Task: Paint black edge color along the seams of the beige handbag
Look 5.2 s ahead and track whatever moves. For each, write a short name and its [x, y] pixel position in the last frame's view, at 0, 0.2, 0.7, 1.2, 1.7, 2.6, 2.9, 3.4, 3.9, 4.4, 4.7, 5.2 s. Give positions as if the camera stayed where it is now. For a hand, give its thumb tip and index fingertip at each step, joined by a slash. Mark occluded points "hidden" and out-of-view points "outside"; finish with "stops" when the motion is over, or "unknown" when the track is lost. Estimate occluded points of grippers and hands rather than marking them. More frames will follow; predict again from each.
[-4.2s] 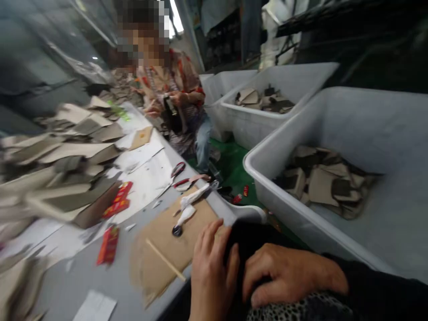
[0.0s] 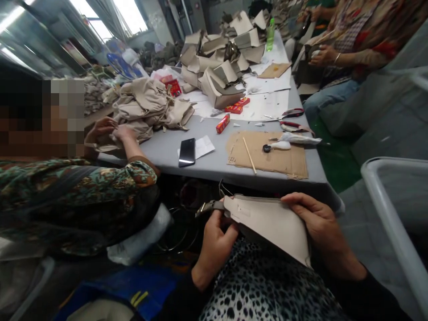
beige handbag: [271, 227] [270, 219] [265, 220] [267, 227] [249, 204] [246, 185] [262, 181] [274, 178] [272, 181] [274, 184] [272, 189] [270, 192]
thin wooden stick: [249, 155] [249, 155] [249, 155] [249, 155] [249, 155] [261, 131] [307, 130] [299, 142] [298, 145] [287, 149] [278, 154] [274, 157]
left hand: [239, 221]/[236, 205] [239, 214]/[236, 204] [233, 221]/[237, 219] [234, 218]/[238, 221] [220, 191]/[224, 199] [222, 172]/[224, 185] [238, 165]/[237, 182] [254, 160]/[249, 175] [251, 162]/[246, 176] [250, 165]/[247, 177] [247, 168]/[248, 178] [244, 170]/[246, 176]
right hand: [289, 202]/[283, 202] [288, 198]/[282, 198] [280, 194]/[275, 197] [288, 200]/[281, 204] [269, 166]/[264, 158] [253, 124]/[253, 129] [294, 128]/[291, 132] [287, 139]/[283, 142] [285, 141]/[283, 144] [282, 141]/[278, 154] [274, 147]/[273, 161] [268, 151]/[268, 162]

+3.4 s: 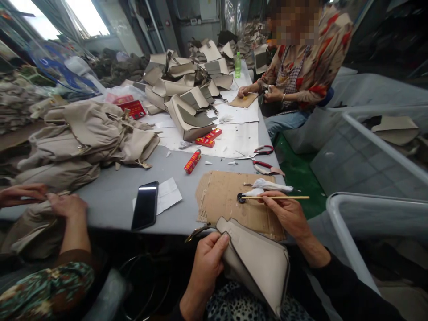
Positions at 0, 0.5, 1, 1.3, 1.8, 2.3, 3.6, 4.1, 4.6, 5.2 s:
beige handbag: [255, 260] [254, 263] [257, 265] [254, 272] [253, 275] [252, 280] [247, 282] [242, 251] [244, 254] [242, 255]
thin wooden stick: [276, 197] [275, 199] [266, 213] [258, 220] [253, 222] [253, 229] [279, 246] [288, 208] [277, 203] [279, 204]
left hand: [230, 234]/[225, 250] [227, 234]/[223, 249] [226, 238]/[224, 249] [223, 244]/[226, 249] [220, 246]/[223, 243] [217, 249]/[219, 249] [212, 247]/[214, 254] [216, 227]/[213, 242] [218, 225]/[215, 238] [217, 226]/[220, 235]
right hand: [264, 197]/[260, 197] [262, 198]/[260, 197] [260, 211]/[257, 221] [251, 218]/[252, 233] [246, 222]/[246, 235] [246, 232]/[243, 235] [267, 252]/[259, 248] [273, 207]/[266, 204] [263, 203]/[258, 201] [263, 205]/[261, 202]

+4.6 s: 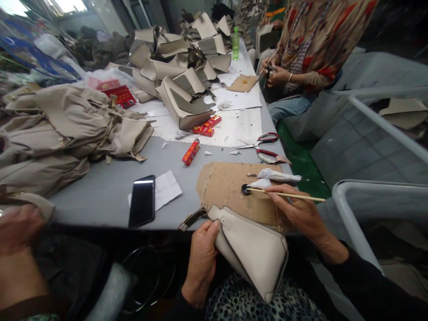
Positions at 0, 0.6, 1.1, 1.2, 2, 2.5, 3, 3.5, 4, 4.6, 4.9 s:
beige handbag: [253, 250] [251, 251] [250, 248] [250, 248] [250, 250] [250, 253] [249, 260] [248, 257] [245, 253] [244, 254] [241, 271]
thin wooden stick: [286, 194] [282, 198] [260, 204] [259, 203] [259, 203] [255, 208] [252, 220] [254, 218] [258, 212] [255, 214] [230, 199]
left hand: [223, 220]/[219, 233] [222, 220]/[225, 230] [222, 221]/[225, 232] [222, 221]/[224, 233] [222, 220]/[225, 229] [221, 220]/[227, 224] [219, 220]/[223, 226] [220, 220]/[222, 227] [219, 219]/[220, 230] [219, 220]/[220, 232] [209, 236]/[216, 234]
right hand: [271, 195]/[265, 192] [271, 196]/[268, 194] [254, 204]/[251, 204] [252, 204]/[250, 204] [254, 204]/[251, 204] [251, 209]/[248, 209] [253, 221]/[246, 220] [253, 219]/[247, 218] [258, 211]/[253, 209] [254, 208]/[246, 206] [238, 195]/[220, 197]

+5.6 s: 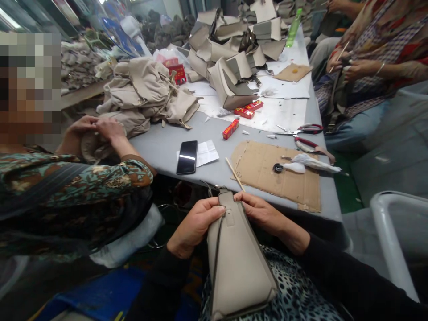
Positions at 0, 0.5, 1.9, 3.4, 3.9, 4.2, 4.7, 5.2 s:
beige handbag: [237, 259] [234, 229] [235, 231] [249, 255] [247, 255] [248, 253] [249, 253] [250, 251]
left hand: [228, 208]/[236, 205] [227, 188]/[232, 188] [222, 192]/[227, 191] [235, 211]/[240, 208] [237, 213]/[244, 210] [239, 211]/[245, 208] [243, 212]/[248, 209] [240, 212]/[246, 205]
right hand: [239, 204]/[232, 205] [236, 187]/[231, 191] [239, 188]/[237, 194] [243, 197]/[234, 196] [245, 203]/[243, 208] unknown

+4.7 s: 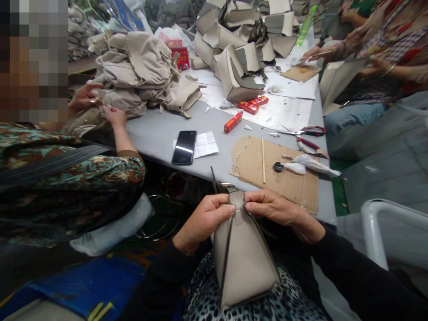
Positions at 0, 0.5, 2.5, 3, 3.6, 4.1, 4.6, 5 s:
beige handbag: [243, 252] [245, 250] hidden hidden [249, 280] [268, 260] [271, 248] [273, 247]
right hand: [244, 209]/[250, 216] [238, 208]/[241, 213] unknown

